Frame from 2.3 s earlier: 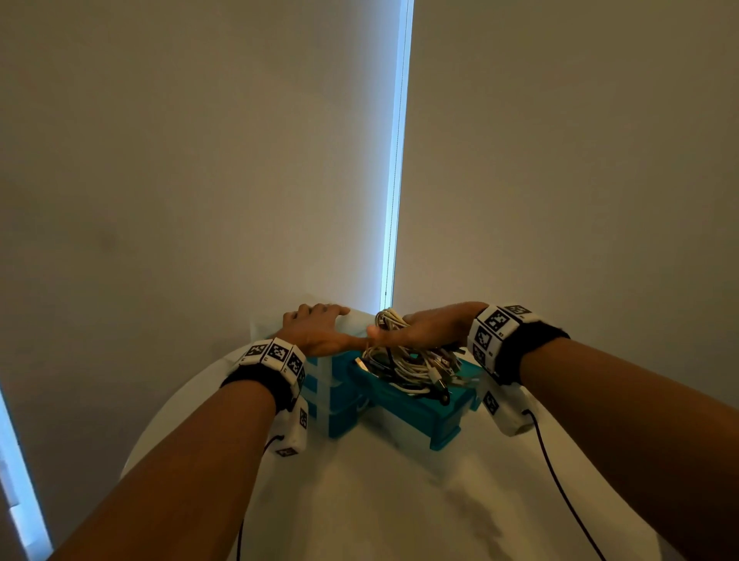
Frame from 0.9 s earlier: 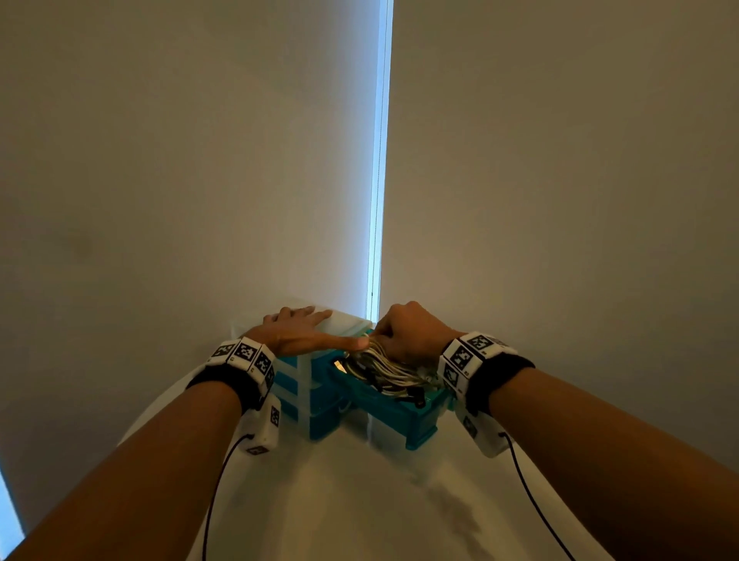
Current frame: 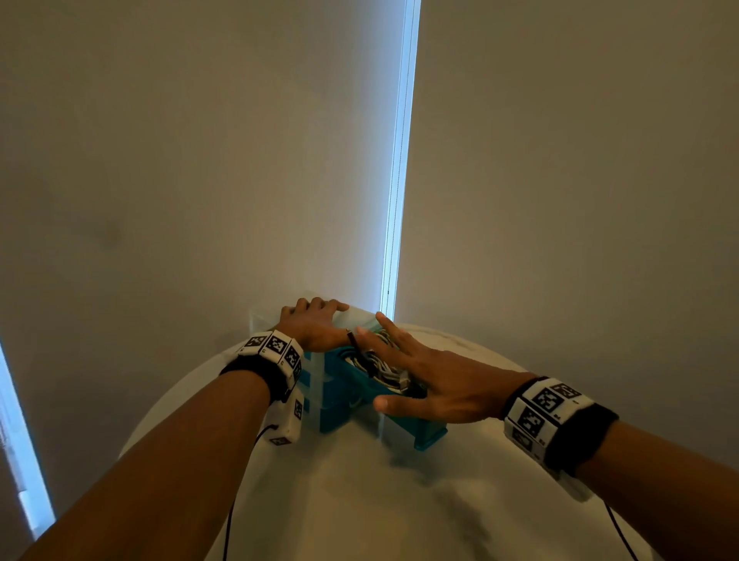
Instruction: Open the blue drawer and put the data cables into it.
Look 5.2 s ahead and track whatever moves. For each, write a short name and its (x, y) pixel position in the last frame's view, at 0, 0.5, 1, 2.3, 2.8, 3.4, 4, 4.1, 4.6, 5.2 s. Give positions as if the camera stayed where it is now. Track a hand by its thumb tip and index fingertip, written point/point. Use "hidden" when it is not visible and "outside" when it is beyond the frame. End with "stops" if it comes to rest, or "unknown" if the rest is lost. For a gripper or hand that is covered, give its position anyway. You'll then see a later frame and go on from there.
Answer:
bundle of data cables: (381, 365) (380, 351) (383, 363) (379, 352) (376, 347) (377, 349) (375, 348) (376, 344) (370, 341) (377, 344)
blue plastic drawer: (398, 399) (401, 408) (401, 406) (410, 401) (410, 390) (408, 390) (406, 384) (406, 385) (404, 373) (403, 369)
right hand: (380, 403)/(361, 331) (378, 399)/(357, 363) (373, 393)/(374, 337) (365, 383)/(378, 342) (363, 376)/(374, 337) (362, 368)/(363, 323) (358, 361)/(360, 336) (360, 360)/(362, 330) (374, 385)/(361, 349) (376, 386)/(378, 339)

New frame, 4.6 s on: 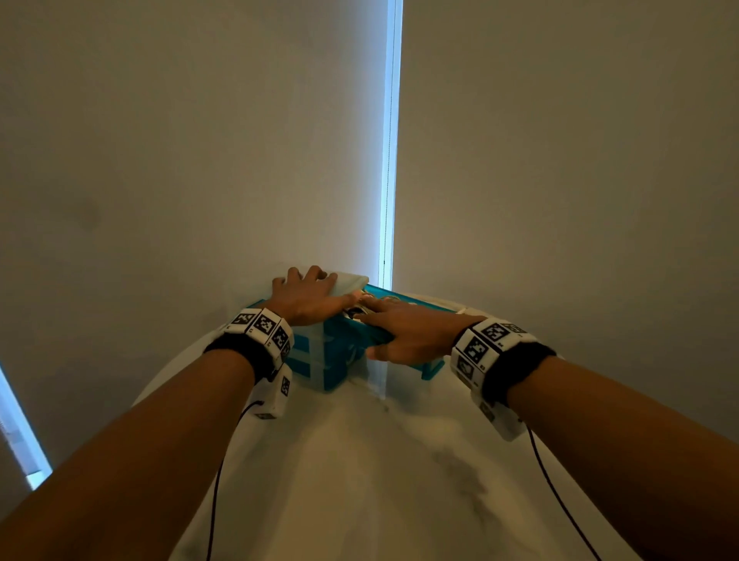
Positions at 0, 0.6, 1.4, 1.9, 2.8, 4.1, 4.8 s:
blue plastic drawer: (398, 338) (396, 333) (398, 335) (396, 328) (382, 326) (368, 330) (367, 328)
left hand: (357, 296)/(334, 273) (352, 296)/(339, 272) (359, 308)/(343, 273) (355, 287)/(342, 272) (368, 292)/(344, 277) (362, 313)/(347, 271) (361, 316)/(346, 269)
right hand: (368, 351)/(354, 316) (370, 351)/(371, 305) (363, 342)/(362, 303) (356, 340)/(355, 305) (362, 340)/(360, 312) (351, 353)/(376, 314) (353, 349)/(379, 298)

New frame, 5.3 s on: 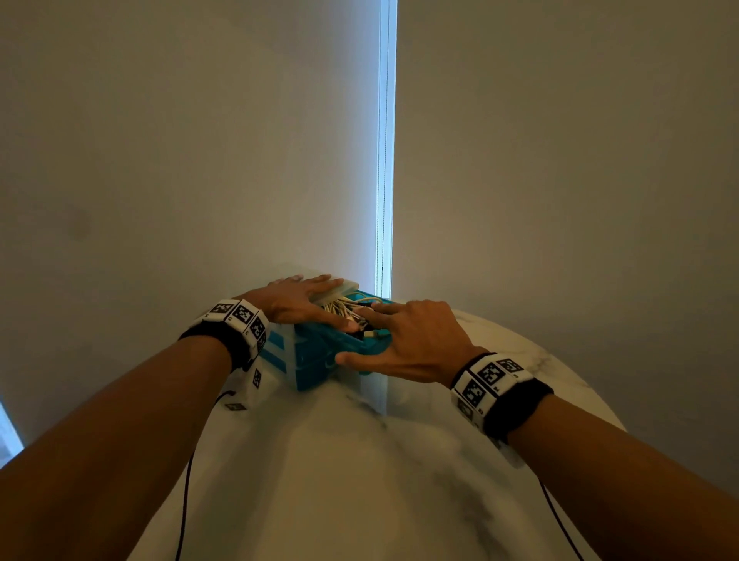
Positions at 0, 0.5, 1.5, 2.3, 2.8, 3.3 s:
bundle of data cables: (350, 315) (338, 312) (329, 308) (338, 312) (338, 327) hidden
blue plastic drawer: (363, 338) (343, 332) (327, 332) (341, 328) (338, 346) (339, 326)
small plastic drawer cabinet: (305, 335) (303, 335) (300, 336) (309, 334) (335, 337) (336, 332)
left hand: (351, 326)/(341, 279) (339, 321)/(338, 279) (336, 316)/(342, 281) (332, 307)/(345, 286) (349, 296)/(357, 306) (339, 336)/(363, 298)
right hand: (344, 356)/(358, 307) (316, 336)/(332, 317) (304, 333)/(327, 323) (344, 340)/(361, 316) (349, 344)/(368, 292) (359, 306)/(377, 294)

